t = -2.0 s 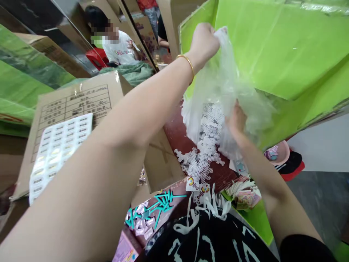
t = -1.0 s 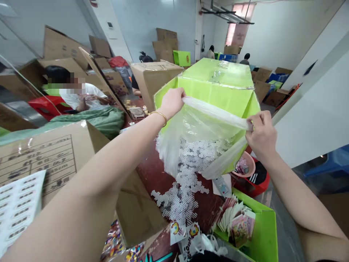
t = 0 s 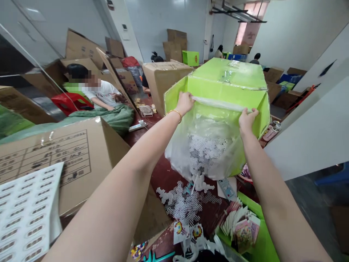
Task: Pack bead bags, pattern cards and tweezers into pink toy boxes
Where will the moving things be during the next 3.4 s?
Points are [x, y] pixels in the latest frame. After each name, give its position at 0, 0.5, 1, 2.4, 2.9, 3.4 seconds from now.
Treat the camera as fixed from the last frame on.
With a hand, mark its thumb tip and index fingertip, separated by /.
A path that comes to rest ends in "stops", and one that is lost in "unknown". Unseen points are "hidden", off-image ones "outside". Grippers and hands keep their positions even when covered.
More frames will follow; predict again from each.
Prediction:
large translucent plastic bag: [207, 131] [210, 132] [220, 128] [230, 128] [228, 135] [197, 161]
left hand: [194, 101]/[194, 97] [195, 101]/[193, 100] [198, 95]/[200, 92] [204, 112]/[201, 112] [191, 142]/[188, 135] [198, 252]/[209, 238]
right hand: [246, 109]/[250, 107] [235, 130]/[252, 118] [242, 145]/[263, 133] [264, 112]/[267, 114] [217, 179]/[213, 176] [176, 190]/[173, 191]

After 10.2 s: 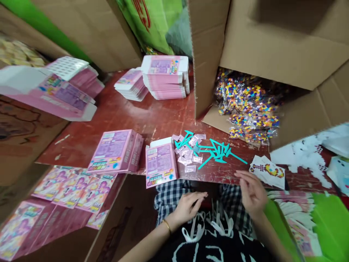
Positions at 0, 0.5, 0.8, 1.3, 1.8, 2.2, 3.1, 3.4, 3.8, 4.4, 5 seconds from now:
open pink toy box: [161, 162] [161, 162] [161, 162] [162, 166] [163, 164] [162, 162] [161, 153] [161, 153] [161, 156] [165, 155] [164, 156]
pile of teal tweezers: [215, 151] [215, 151] [215, 151] [215, 151] [215, 151] [215, 151] [209, 148] [212, 146] stops
left hand: [202, 199]/[208, 194] [182, 220]/[191, 215] [163, 208]/[171, 202] [149, 169]/[141, 157] [157, 164]/[148, 155] [158, 162]/[150, 153] [215, 133]/[215, 128] [212, 135]/[214, 128] [176, 159]/[180, 148] [177, 167]/[182, 156] [185, 170]/[190, 160]

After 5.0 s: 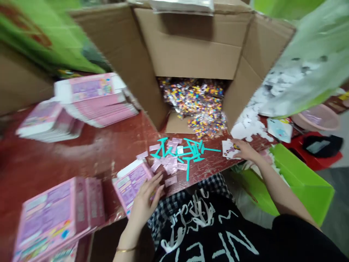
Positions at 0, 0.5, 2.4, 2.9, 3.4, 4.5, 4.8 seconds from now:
open pink toy box: [135, 187] [134, 191] outside outside [144, 180] [150, 178] [152, 177]
pile of teal tweezers: [184, 151] [184, 151] [193, 149] [198, 148] [200, 149] [192, 147] [192, 145]
pile of small pink sachets: [166, 162] [166, 162] [173, 152] [178, 154] [180, 160] [180, 154] [180, 154]
left hand: [163, 189]/[165, 177] [138, 193]/[140, 182] outside outside [132, 176]/[131, 176] unknown
right hand: [234, 156]/[230, 141] [212, 159]/[209, 154] [173, 171]/[165, 169] [165, 155]/[163, 148] [174, 162]/[171, 153] [206, 153]/[207, 144] [226, 129]/[235, 122]

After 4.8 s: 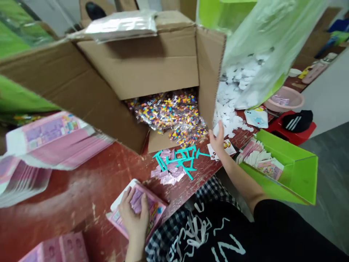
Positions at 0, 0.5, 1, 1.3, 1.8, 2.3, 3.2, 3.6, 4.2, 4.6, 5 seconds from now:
open pink toy box: [137, 210] [146, 197] stops
pile of small pink sachets: [168, 172] [172, 166] stops
small white card: hidden hidden hidden [221, 130] [226, 105] [225, 114] [225, 114] [226, 113] [226, 144] hidden hidden
left hand: [147, 195]/[136, 188] [179, 173]/[177, 168] [187, 167]/[186, 163] [202, 149]/[202, 144] [186, 168]/[186, 163] [185, 170]/[186, 165] [204, 168]/[200, 157] [196, 161]/[191, 151] [220, 161]/[220, 149] stops
right hand: [207, 133]/[213, 123] [212, 125]/[210, 124] [211, 126]/[209, 125] [211, 126]/[205, 124] [213, 115]/[210, 117] [209, 128]/[209, 128] [234, 120]/[233, 119] [225, 116]/[230, 113] [232, 141]/[226, 138] [219, 126]/[217, 120] [221, 121]/[220, 117]

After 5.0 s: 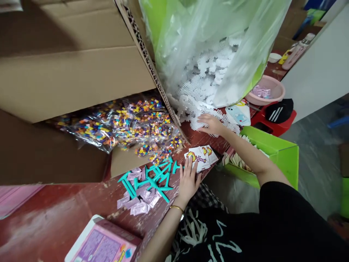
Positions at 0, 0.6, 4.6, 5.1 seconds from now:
bunch of white pegboards: [207, 116] [205, 113] [199, 123] [199, 123]
left hand: [199, 173]/[198, 161] [198, 174]/[198, 162] [227, 161]/[230, 155] [237, 153]/[239, 147]
right hand: [199, 126]/[198, 121] [192, 111]/[193, 103] unknown

